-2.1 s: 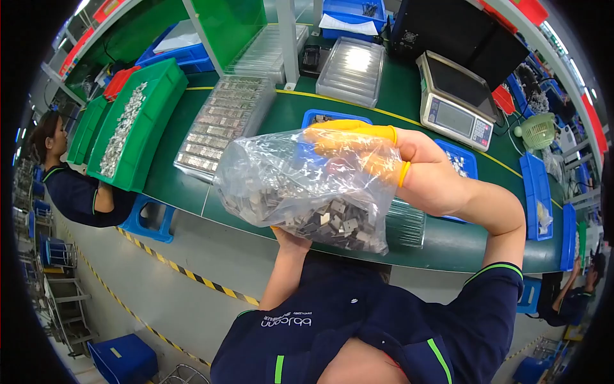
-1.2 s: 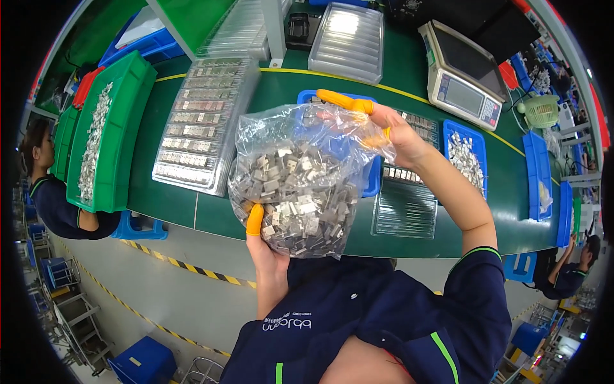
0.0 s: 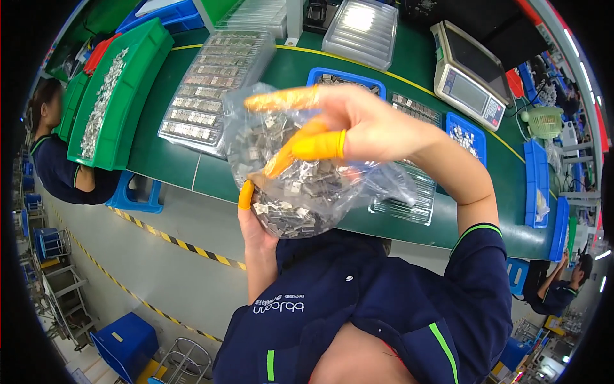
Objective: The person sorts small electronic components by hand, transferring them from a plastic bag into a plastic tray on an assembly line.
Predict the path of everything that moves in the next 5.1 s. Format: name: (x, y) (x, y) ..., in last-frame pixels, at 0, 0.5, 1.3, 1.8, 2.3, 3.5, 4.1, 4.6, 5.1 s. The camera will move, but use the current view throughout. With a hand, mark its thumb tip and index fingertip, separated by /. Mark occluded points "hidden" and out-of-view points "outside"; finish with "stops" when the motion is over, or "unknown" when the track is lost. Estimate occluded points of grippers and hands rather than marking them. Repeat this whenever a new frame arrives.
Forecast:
clear plastic bag of metal parts: (299, 168) (288, 169) (300, 162) (297, 165) (298, 160) (299, 143) (297, 138) (298, 132) (301, 131)
left hand: (244, 186)/(263, 169) (224, 202)/(252, 163) (253, 197)/(273, 175) (264, 200)/(273, 180) (264, 202)/(276, 177) (249, 184)/(263, 158) (252, 182)/(265, 154) (251, 174)/(259, 146) (254, 169)/(266, 141)
right hand: (310, 151)/(261, 118) (309, 283)/(182, 58) (355, 87)/(333, 70) (350, 108)/(329, 86) (350, 112)/(325, 93) (347, 79)/(335, 74) (344, 72)/(332, 65) (339, 66)/(332, 64) (349, 67)/(342, 64)

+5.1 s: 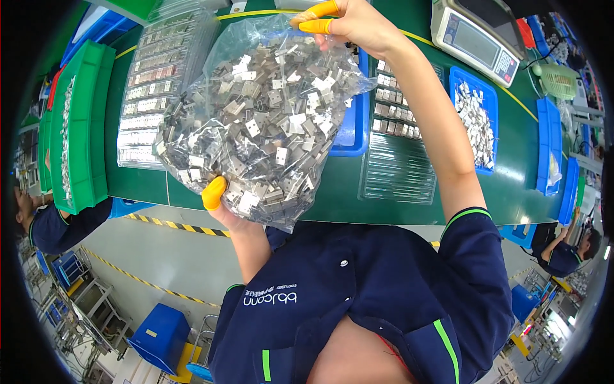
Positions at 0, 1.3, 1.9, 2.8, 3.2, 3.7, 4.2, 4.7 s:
clear plastic bag of metal parts: (257, 123) (237, 159) (236, 157) (230, 156) (235, 158) (238, 149) (239, 153) (229, 158)
left hand: (214, 183)/(222, 142) (186, 226)/(187, 187) (183, 217)/(182, 183) (167, 218)/(178, 175) (171, 214)/(182, 178) (170, 198)/(183, 164) (166, 211)/(185, 160) (159, 216)/(163, 171)
right hand: (308, 23)/(299, 21) (298, 76)/(295, 72) (306, 71)/(302, 65) (304, 71)/(298, 65) (309, 73)/(305, 69) (322, 71)/(317, 64) (322, 71)/(317, 64) (310, 72)/(309, 64)

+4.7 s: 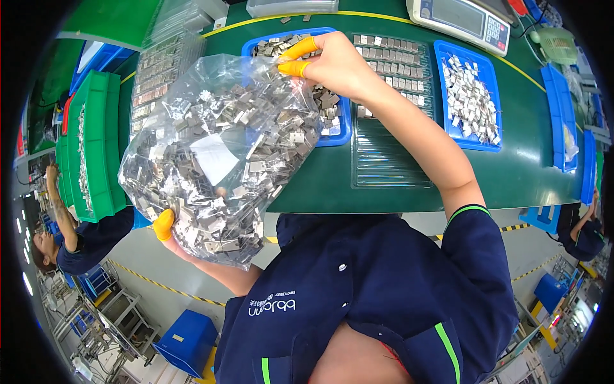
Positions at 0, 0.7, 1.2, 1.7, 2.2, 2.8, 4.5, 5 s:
clear plastic bag of metal parts: (219, 158) (217, 155) (212, 140) (213, 129) (206, 131) (232, 132) (509, 178) (588, 161)
left hand: (162, 213)/(167, 176) (161, 208)/(163, 180) (154, 197)/(163, 161) (148, 182)/(165, 145) (148, 189)/(162, 152) (197, 189)/(204, 160) (440, 217)/(460, 196) (414, 212)/(429, 189)
right hand: (285, 70)/(285, 64) (282, 66)/(282, 60) (281, 51)/(281, 44) (287, 49)/(289, 44) (277, 32)/(276, 34) (239, 25)/(240, 22) unknown

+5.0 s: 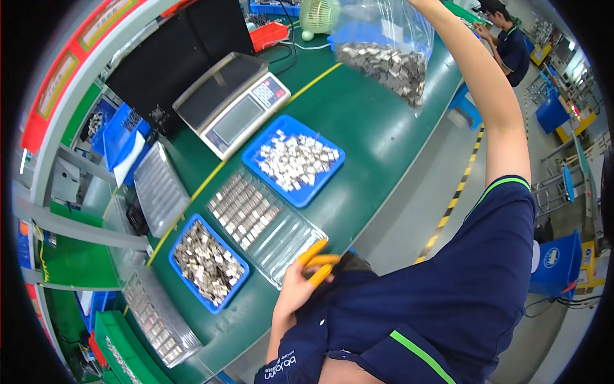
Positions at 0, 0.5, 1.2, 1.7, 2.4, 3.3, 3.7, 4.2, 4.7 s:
clear plastic bag of metal parts: (386, 50) (382, 15) (368, 34) stops
small metal connector shell: (179, 220) (179, 220) (179, 220) (179, 220) hidden (190, 223) (193, 216) (198, 210) (198, 214)
left hand: (326, 269)/(325, 243) (286, 271)/(279, 252) (223, 298)/(208, 291) (240, 294)/(193, 296) (238, 303)/(207, 300) (237, 332)/(223, 329) (235, 327)/(222, 324) stops
right hand: outside outside (289, 83)/(285, 73) (201, 254)/(191, 245) (185, 216)/(178, 224) (203, 214)/(198, 215) (200, 214)/(196, 214) (203, 206)/(198, 206) (205, 210)/(199, 211)

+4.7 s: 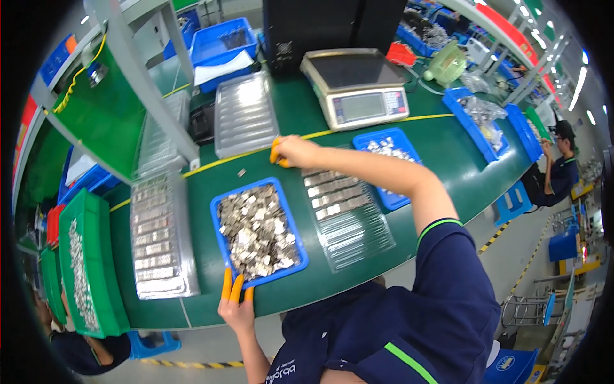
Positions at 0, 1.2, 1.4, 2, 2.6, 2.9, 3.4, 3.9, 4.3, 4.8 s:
small metal connector shell: (241, 173) (249, 160) (265, 173) (332, 230) (327, 226) (301, 231) (311, 245) (286, 267) (296, 277) (311, 280)
left hand: (250, 287)/(239, 278) (242, 274)/(235, 263) (241, 267)/(234, 256) (301, 262)/(296, 244) (322, 225)/(322, 217) (299, 233)/(299, 224) (311, 248)/(311, 238) (289, 270)/(285, 260) (297, 281)/(294, 271) (312, 283)/(310, 273)
right hand: (283, 162)/(275, 159) (257, 161)/(251, 154) (290, 159)/(283, 149) (345, 236)/(338, 224) (386, 228)/(387, 211) (420, 284)/(421, 279) (360, 354)/(356, 357) (390, 329)/(399, 330) (394, 321)/(406, 317) (414, 303)/(388, 305)

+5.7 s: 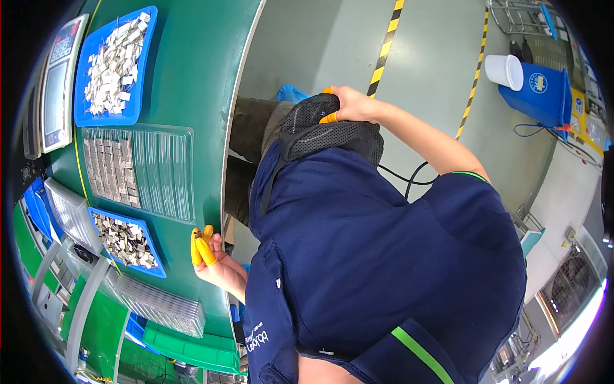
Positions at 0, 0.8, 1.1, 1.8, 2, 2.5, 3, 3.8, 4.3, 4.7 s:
small metal connector shell: (199, 233) (194, 244) (188, 238) hidden hidden hidden (151, 206) (150, 213) (134, 206) (134, 211)
small white plastic insert: hidden hidden hidden hidden hidden hidden hidden hidden (108, 195) (126, 210)
left hand: (202, 243)/(195, 233) (198, 254)/(190, 245) (192, 248)/(184, 240) (197, 185)/(186, 184) (198, 196)/(184, 195) (183, 206)/(175, 204) (153, 218)/(146, 210) (151, 219)/(145, 213) (139, 217)/(133, 207) (140, 221)/(133, 210)
right hand: (325, 122)/(321, 100) (369, 116)/(356, 113) (360, 104)/(349, 98) (103, 95)/(98, 90) (111, 90)/(108, 79) (119, 90)/(111, 83) (92, 85)/(88, 76) (119, 211)/(98, 210) (114, 199)/(106, 200) (128, 208)/(118, 207)

